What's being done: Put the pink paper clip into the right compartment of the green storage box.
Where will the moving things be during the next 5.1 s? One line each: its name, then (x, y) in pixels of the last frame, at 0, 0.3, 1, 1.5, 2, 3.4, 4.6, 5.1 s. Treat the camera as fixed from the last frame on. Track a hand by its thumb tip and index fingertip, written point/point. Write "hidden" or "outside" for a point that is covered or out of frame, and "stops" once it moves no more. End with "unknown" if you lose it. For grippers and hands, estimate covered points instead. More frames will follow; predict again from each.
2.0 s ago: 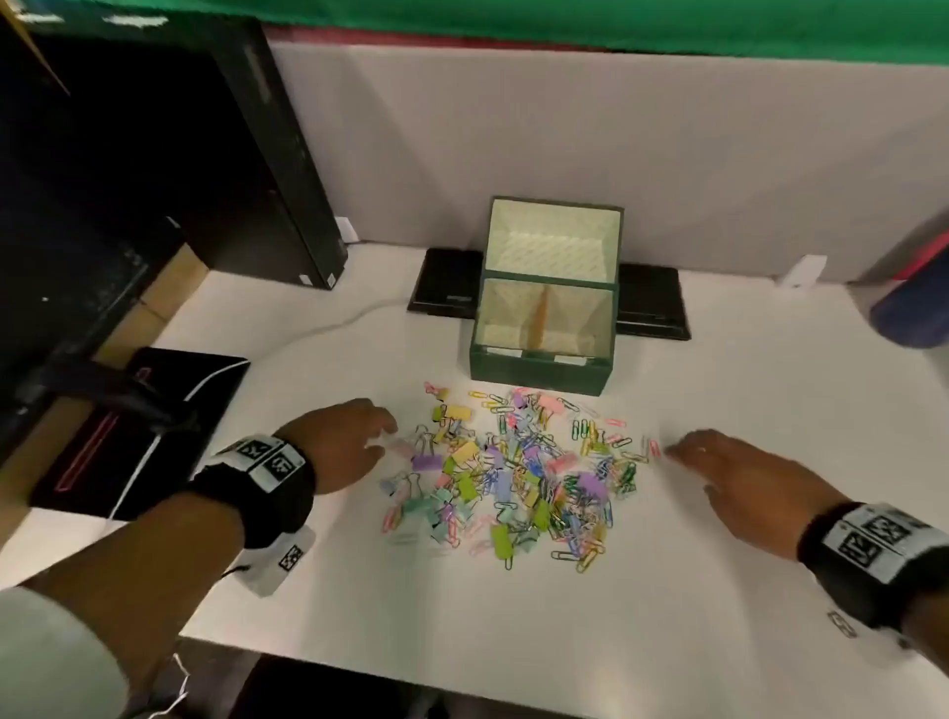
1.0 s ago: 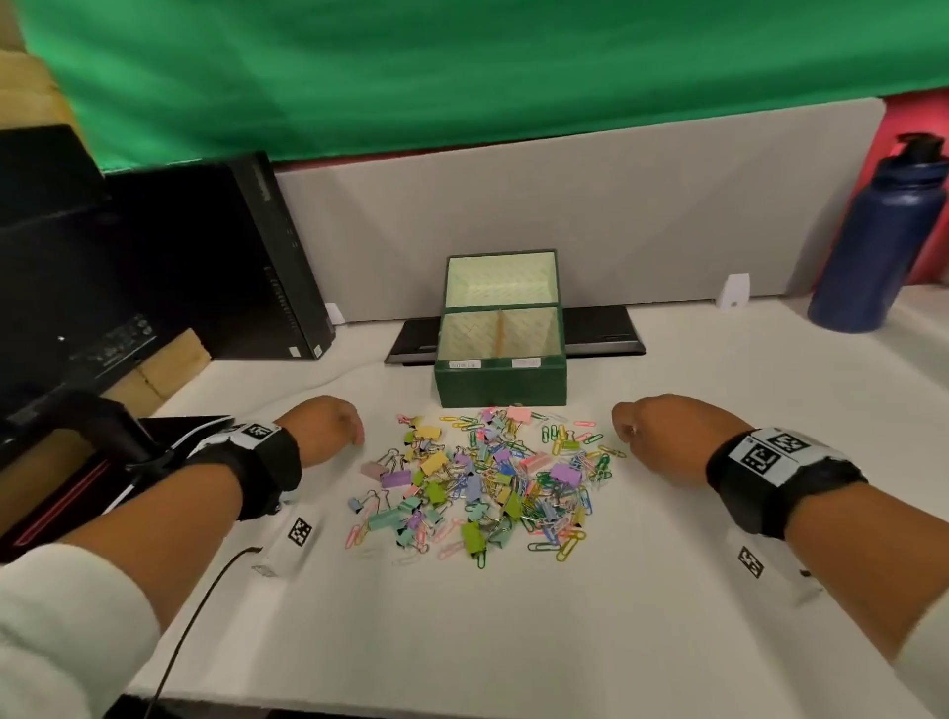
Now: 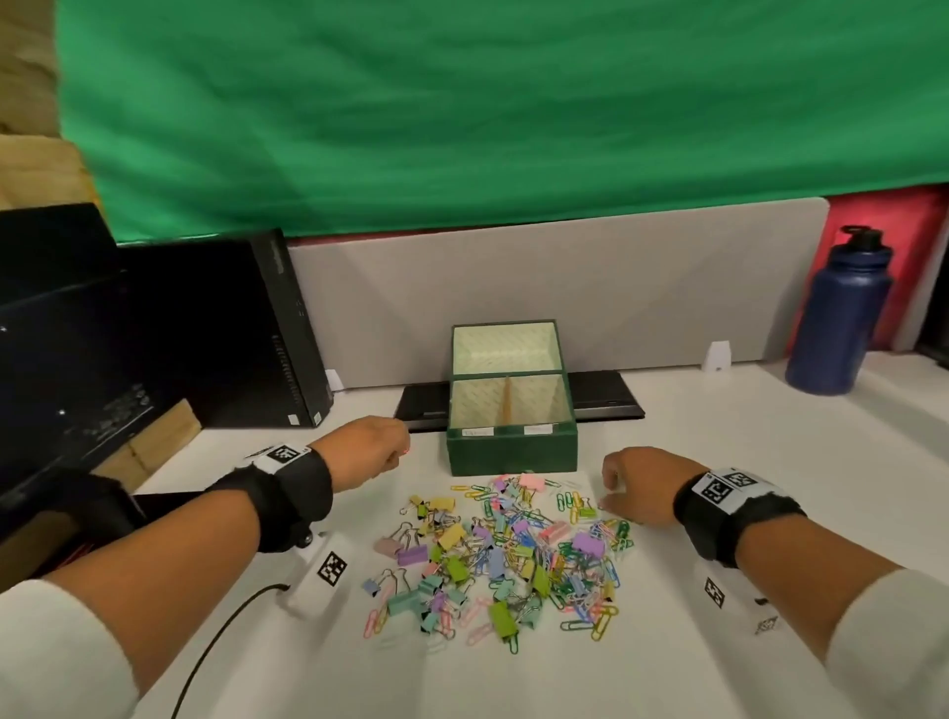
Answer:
left hand: (399, 441)/(397, 460) (490, 401)/(489, 424) (445, 472)/(459, 472) (389, 629)/(386, 609) (392, 615)/(388, 624) (366, 593)/(364, 591) (468, 433)/(474, 441) (382, 580)/(383, 576)
right hand: (602, 494)/(611, 492) (601, 488)/(610, 492) (565, 416)/(550, 424) (636, 505)/(630, 514) (598, 492)/(605, 495) (570, 496)/(573, 494) (541, 387)/(544, 393) (611, 487)/(591, 497)

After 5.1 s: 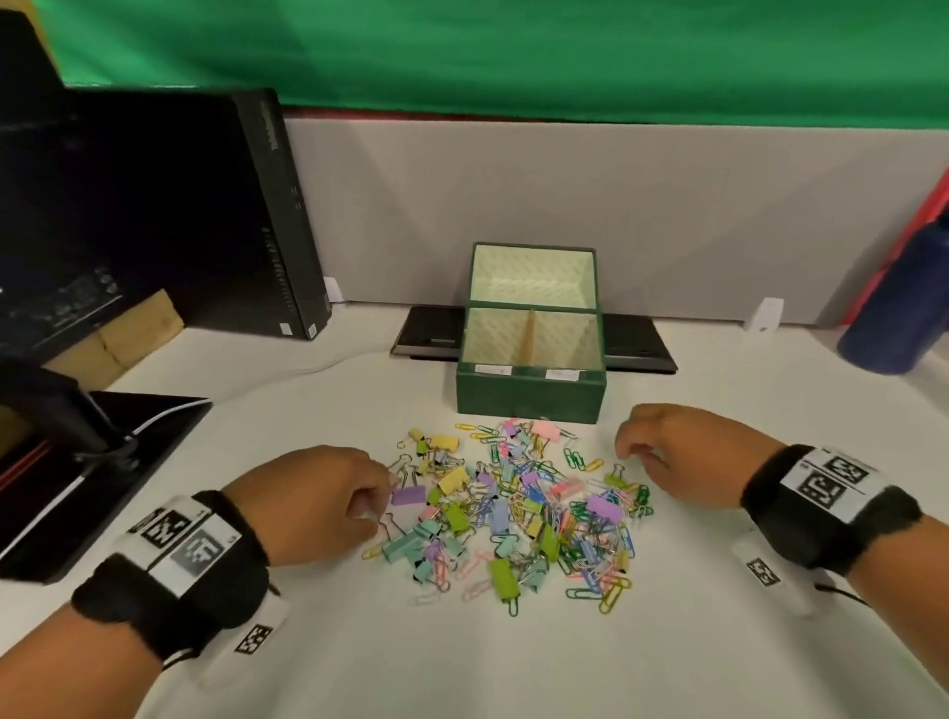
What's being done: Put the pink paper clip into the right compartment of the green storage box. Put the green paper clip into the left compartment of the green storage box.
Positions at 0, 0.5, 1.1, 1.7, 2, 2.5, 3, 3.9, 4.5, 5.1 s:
pale pink paper clip: hidden hidden hidden hidden (401, 483) (541, 324) hidden hidden hidden hidden
left hand: (373, 520)/(375, 516) (380, 534)/(377, 536) (376, 501)/(390, 510) (383, 512)/(374, 519) (388, 492)/(405, 479) (541, 329)/(544, 327) (544, 336)/(566, 322) (423, 571)/(442, 556) (419, 554)/(439, 543) (424, 581)/(421, 589)
right hand: (637, 449)/(613, 456) (650, 491)/(654, 493) (651, 464)/(662, 482) (655, 464)/(665, 471) (634, 411)/(647, 418) (591, 322)/(569, 308) (640, 489)/(628, 477) (653, 455)/(644, 475) (642, 476)/(659, 474) (706, 383)/(710, 358)

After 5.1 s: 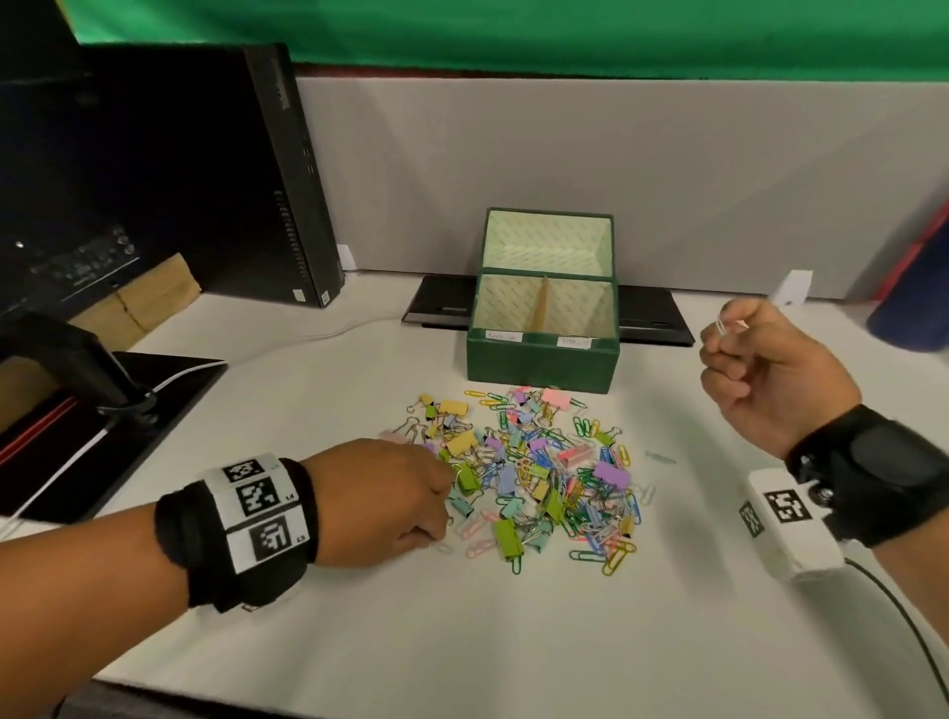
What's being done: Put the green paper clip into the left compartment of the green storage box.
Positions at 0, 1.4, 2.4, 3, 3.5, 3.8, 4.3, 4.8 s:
white paper clip: (727, 325) (615, 293) hidden hidden hidden hidden hidden hidden
left hand: (429, 537)/(426, 546) (448, 476)/(427, 475) (539, 392)/(552, 397) (511, 397)/(503, 406) (518, 407)/(509, 396) (494, 403)/(502, 396) (485, 400)/(485, 408) (505, 414)/(507, 414)
right hand: (723, 350)/(728, 323) (628, 287)/(600, 291) (597, 415)/(571, 417) (589, 426)/(576, 416) (598, 409)/(589, 412) (606, 397)/(602, 406) (581, 418)/(570, 397) (599, 411)/(596, 416)

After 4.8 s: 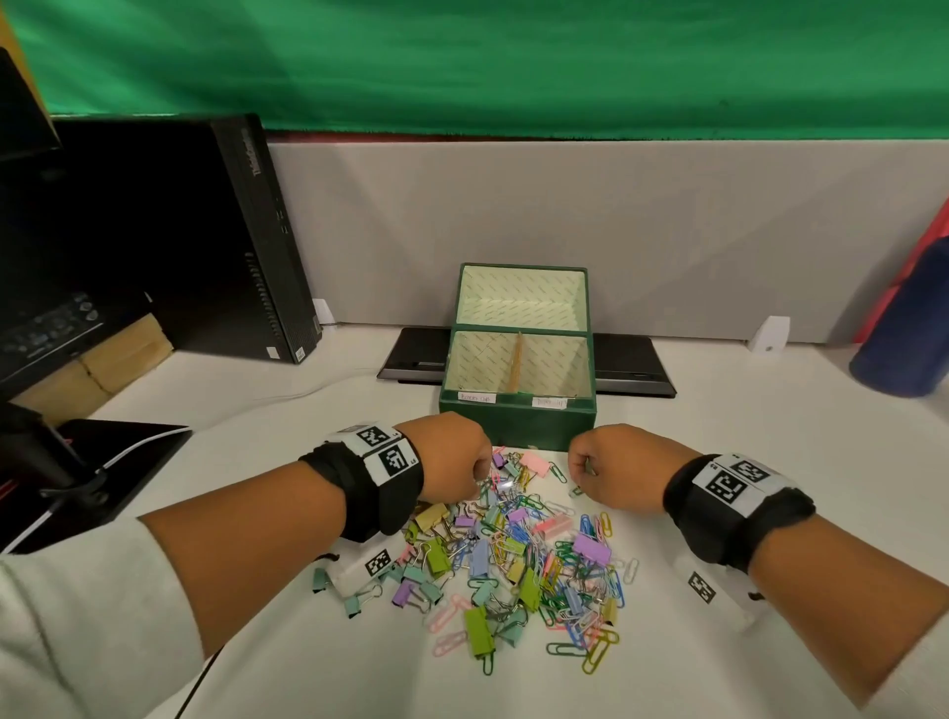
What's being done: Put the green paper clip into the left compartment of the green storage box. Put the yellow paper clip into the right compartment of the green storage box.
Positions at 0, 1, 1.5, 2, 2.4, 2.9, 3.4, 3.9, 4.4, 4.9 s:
left hand: (479, 481)/(482, 479) (465, 487)/(453, 490) (481, 468)/(452, 477) (471, 464)/(470, 475) (474, 481)/(480, 488) (534, 349)/(529, 369) (446, 405)/(465, 406) (375, 474)/(412, 456) (395, 476)/(414, 460) (401, 500)/(388, 490)
right hand: (578, 475)/(575, 480) (576, 488)/(577, 484) (572, 455)/(588, 453) (558, 357)/(550, 358) (575, 420)/(568, 424) (584, 471)/(580, 468) (576, 482)/(579, 478) (565, 458)/(580, 469) (558, 462)/(563, 466) (558, 432)/(560, 448)

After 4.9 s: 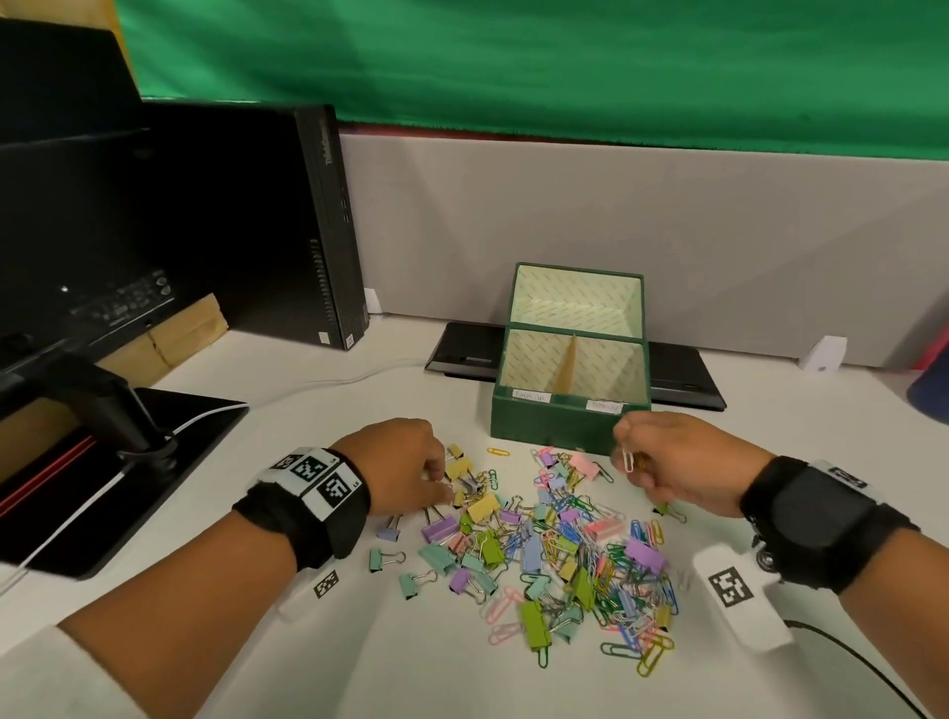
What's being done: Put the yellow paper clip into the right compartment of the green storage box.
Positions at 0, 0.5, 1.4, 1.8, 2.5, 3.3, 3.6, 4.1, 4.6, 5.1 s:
yellow paper clip: hidden hidden (601, 454) (650, 388) hidden hidden hidden hidden hidden hidden
pink binder clip: (584, 465) (590, 470) (657, 510) stops
left hand: (454, 491)/(439, 480) (446, 450)/(432, 449) (458, 459)/(475, 465) (564, 471)/(529, 469) (542, 475)/(526, 476) (609, 377)/(601, 380) (554, 472)/(531, 458) (524, 479)/(516, 477) (513, 442)/(519, 456) (522, 479)/(511, 478)
right hand: (615, 436)/(617, 453) (586, 484)/(573, 458) (605, 463)/(610, 463) (637, 407)/(643, 415) (619, 337)/(611, 338) (611, 490)/(591, 463) (611, 481)/(591, 482) (613, 482)/(607, 476) (601, 454)/(609, 470) (606, 470)/(602, 472)

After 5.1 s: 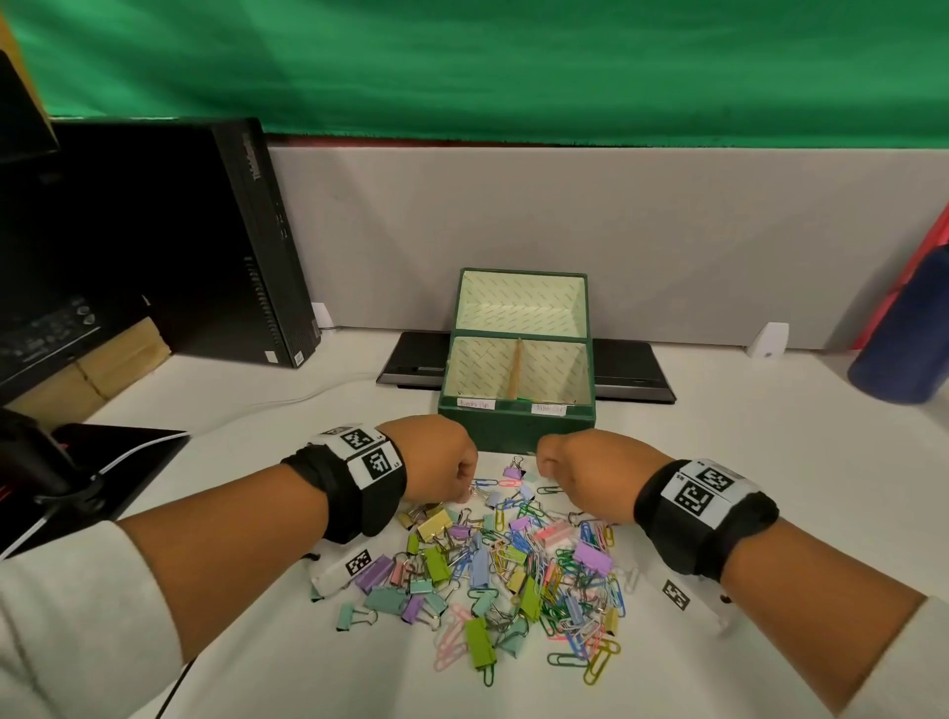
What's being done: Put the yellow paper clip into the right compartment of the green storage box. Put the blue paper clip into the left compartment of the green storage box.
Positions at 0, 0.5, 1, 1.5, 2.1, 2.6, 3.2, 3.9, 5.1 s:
left hand: (471, 489)/(461, 489) (459, 490)/(453, 497) (468, 482)/(466, 476) (457, 484)/(447, 481) (544, 351)/(537, 370) (524, 562)/(536, 537) (532, 550)/(529, 546) (560, 548)/(546, 552) (533, 424)/(535, 428)
right hand: (555, 473)/(551, 475) (549, 491)/(559, 488) (548, 460)/(548, 457) (555, 444)/(550, 451) (558, 351)/(541, 349) (609, 536)/(571, 533) (612, 504)/(605, 505) (613, 550)/(597, 543) (620, 468)/(615, 469)

